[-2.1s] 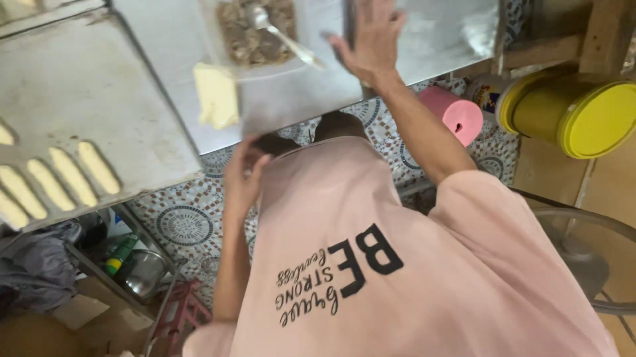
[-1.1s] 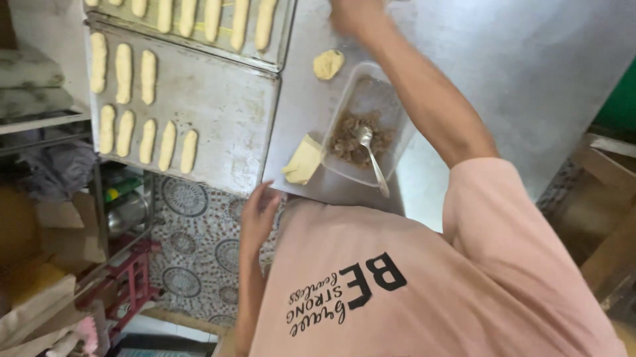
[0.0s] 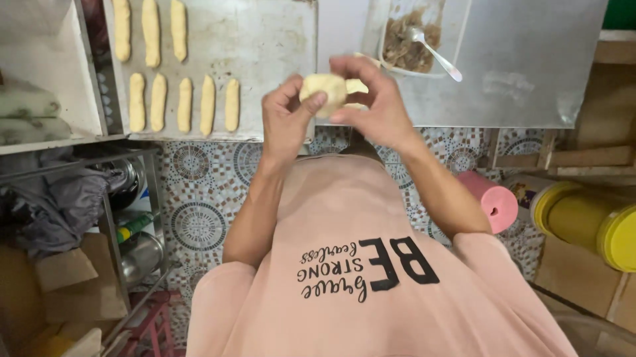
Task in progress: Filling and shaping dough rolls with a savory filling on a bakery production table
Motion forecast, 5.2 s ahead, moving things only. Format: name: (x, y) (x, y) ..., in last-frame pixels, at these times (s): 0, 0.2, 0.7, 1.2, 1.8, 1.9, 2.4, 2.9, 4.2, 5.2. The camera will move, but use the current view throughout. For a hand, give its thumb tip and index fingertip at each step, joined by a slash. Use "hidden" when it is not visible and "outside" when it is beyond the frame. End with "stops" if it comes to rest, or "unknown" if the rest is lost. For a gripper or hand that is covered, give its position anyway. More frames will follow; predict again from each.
pale yellow dough piece: (323, 93) (319, 114) (340, 122) (383, 104) (395, 103) (391, 105) (426, 96) (426, 93) (404, 61) (402, 56)
metal spoon: (434, 54) (434, 54) (434, 54) (434, 54) (430, 44) (421, 58) (440, 38) (421, 55) (448, 35) (462, 39)
left hand: (330, 98)/(325, 97) (293, 123)/(312, 111) (346, 135)/(338, 115) (360, 97)/(371, 92) (409, 78)/(406, 79) (410, 81)/(403, 81) (439, 78)/(437, 84) (439, 72)/(438, 79) (406, 31)/(413, 37) (423, 38)/(419, 30)
right hand: (331, 109)/(333, 76) (317, 123)/(321, 111) (339, 115)/(345, 112) (403, 90)/(403, 85) (455, 41)/(449, 37) (442, 53)/(447, 41) (485, 22)/(482, 19) (457, 41)/(456, 37) (489, 14)/(480, 14) (501, 31)/(496, 21)

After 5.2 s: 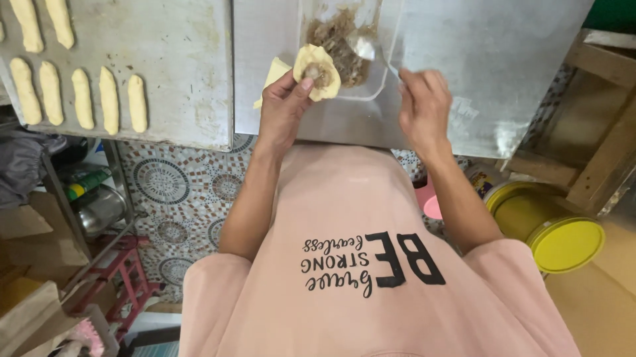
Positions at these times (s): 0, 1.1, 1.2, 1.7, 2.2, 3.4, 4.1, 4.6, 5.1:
pale yellow dough piece: (317, 72) (282, 188) (293, 192) (417, 219) (446, 211) hidden (452, 98) hidden hidden
metal spoon: (385, 62) hidden hidden (347, 58) (347, 58) (347, 58) (347, 58) (347, 58) (351, 65)
clear plastic container of brown filling: (350, 38) (350, 38) (350, 38) (350, 38) (350, 38) (350, 38) (350, 38) (350, 38) (353, 21)
left hand: (310, 81)/(314, 65) (284, 189)/(287, 167) (293, 187)/(300, 168) (427, 207)/(435, 206) (460, 196)/(461, 199) (363, 184)/(362, 157) (215, 108)/(206, 82) (282, 75)/(275, 53) (273, 71)/(267, 39)
right hand: (402, 81)/(397, 70) (281, 206)/(292, 184) (290, 210)/(300, 192) (407, 230)/(428, 221) (452, 217)/(457, 209) (403, 95)/(432, 69) (445, 104)/(456, 91) unknown

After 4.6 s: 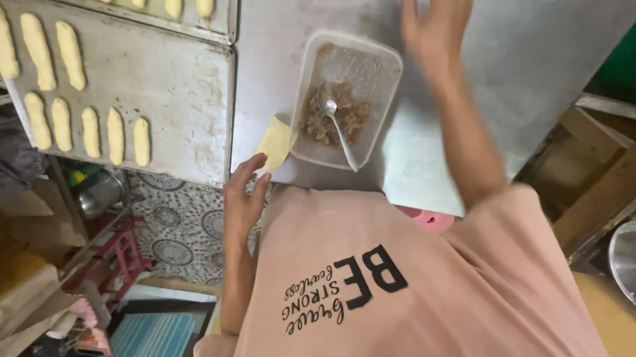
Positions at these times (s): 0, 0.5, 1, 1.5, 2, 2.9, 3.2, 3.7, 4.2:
metal spoon: (339, 133) (338, 140) (296, 230) (134, 335) (159, 328) (191, 320) (213, 308) (225, 284) (228, 293)
clear plastic container of brown filling: (345, 100) (343, 108) (309, 218) (139, 327) outside (200, 322) (221, 309) (233, 281) (236, 294)
left hand: (269, 171)/(265, 152) (261, 174)/(257, 151) (145, 241)/(149, 228) (51, 349)/(61, 334) outside (107, 342)/(117, 332) (91, 350)/(106, 331) (138, 321)/(148, 308) (73, 325)/(75, 316)

